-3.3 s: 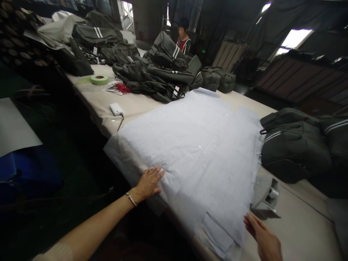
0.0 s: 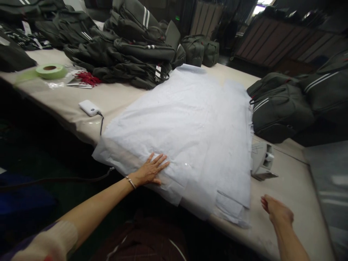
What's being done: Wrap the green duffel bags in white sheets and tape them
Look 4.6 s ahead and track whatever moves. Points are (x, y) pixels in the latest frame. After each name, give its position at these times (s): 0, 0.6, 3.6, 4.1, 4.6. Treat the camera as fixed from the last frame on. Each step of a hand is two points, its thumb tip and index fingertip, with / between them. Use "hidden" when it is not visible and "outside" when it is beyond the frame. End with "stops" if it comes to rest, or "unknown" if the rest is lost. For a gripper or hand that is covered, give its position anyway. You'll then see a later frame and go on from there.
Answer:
green duffel bag with white stripes: (329, 94) (329, 94) hidden hidden (183, 39)
right hand: (260, 189)/(264, 194) (178, 193)/(180, 198) unknown

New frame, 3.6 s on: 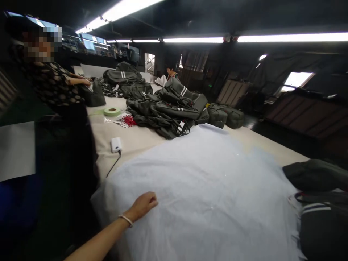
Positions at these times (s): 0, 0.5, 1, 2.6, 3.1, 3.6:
green duffel bag with white stripes: hidden hidden (188, 179) (201, 164) (206, 166) (202, 158)
left hand: (154, 202)/(154, 201) (124, 182)/(127, 175) (155, 142)/(160, 142) (168, 150)/(169, 152) (169, 155)/(170, 156) (164, 151)/(165, 147)

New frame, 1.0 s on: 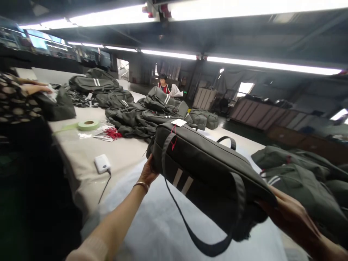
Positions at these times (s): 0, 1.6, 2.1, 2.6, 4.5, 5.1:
green duffel bag with white stripes: (209, 181) (198, 166) (202, 168) (199, 162) (189, 160) (194, 158)
left hand: (154, 154)/(159, 153) (162, 160)/(164, 161) (164, 165)/(165, 165) (158, 161)/(158, 157) (162, 142)/(162, 139) (190, 151)/(194, 151)

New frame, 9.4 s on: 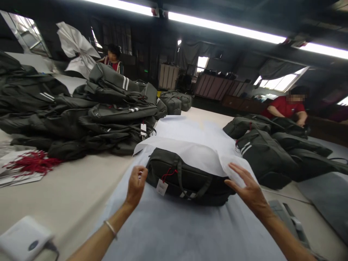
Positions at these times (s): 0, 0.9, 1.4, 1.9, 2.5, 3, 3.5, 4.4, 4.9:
white wrapping sheet: (188, 154) (188, 154) (188, 154) (196, 167) (187, 208) (194, 198) (199, 201) (211, 202) (200, 197)
green duffel bag with white stripes: (188, 180) (191, 191) (195, 220) (183, 234) stops
left hand: (150, 173)/(151, 174) (151, 170)/(155, 170) (145, 188)/(152, 189) (155, 165)/(162, 159) (128, 232)/(131, 231) (211, 250)/(232, 234) (195, 220)/(200, 203) outside outside/(236, 248)
right hand: (232, 180)/(231, 169) (238, 202)/(231, 196) (260, 241)/(248, 231) (256, 210)/(249, 194) outside outside (219, 247)/(220, 220) (228, 260)/(223, 227) outside

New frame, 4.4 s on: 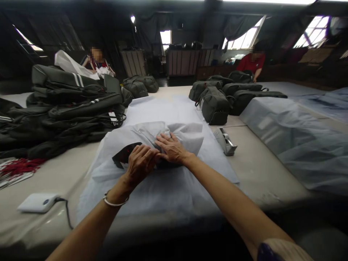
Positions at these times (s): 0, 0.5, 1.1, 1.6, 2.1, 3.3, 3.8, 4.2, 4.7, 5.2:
white wrapping sheet: (158, 138) (154, 139) (151, 137) (147, 136) (143, 138) (149, 135) (155, 138) (149, 139) (146, 137) (153, 136)
left hand: (160, 152)/(160, 149) (159, 162)/(160, 146) (156, 153)/(158, 153) (156, 152)/(159, 153) (158, 151)/(160, 153) (155, 150)/(157, 153) (155, 154)/(160, 157) (157, 160)/(163, 160) (155, 158)/(157, 143) (155, 156)/(156, 143)
right hand: (158, 154)/(155, 141) (180, 186)/(174, 182) (164, 161)/(167, 163) (163, 152)/(161, 149) (164, 151)/(165, 153) (175, 133)/(183, 137) (214, 82)/(220, 80) (155, 143)/(154, 132) (199, 199)/(201, 203) (203, 232)/(193, 224)

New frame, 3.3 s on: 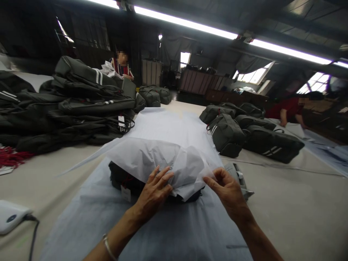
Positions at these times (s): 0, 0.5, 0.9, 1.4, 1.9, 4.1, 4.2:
white wrapping sheet: (163, 161) (170, 165) (161, 163) (154, 161) (163, 161) outside outside
left hand: (170, 187)/(171, 191) (170, 193)/(174, 198) (172, 203)/(177, 203) (167, 196)/(172, 175) (167, 193)/(171, 175) unknown
right hand: (205, 178)/(212, 183) (255, 126)/(257, 122) (169, 174)/(170, 159) outside outside outside outside

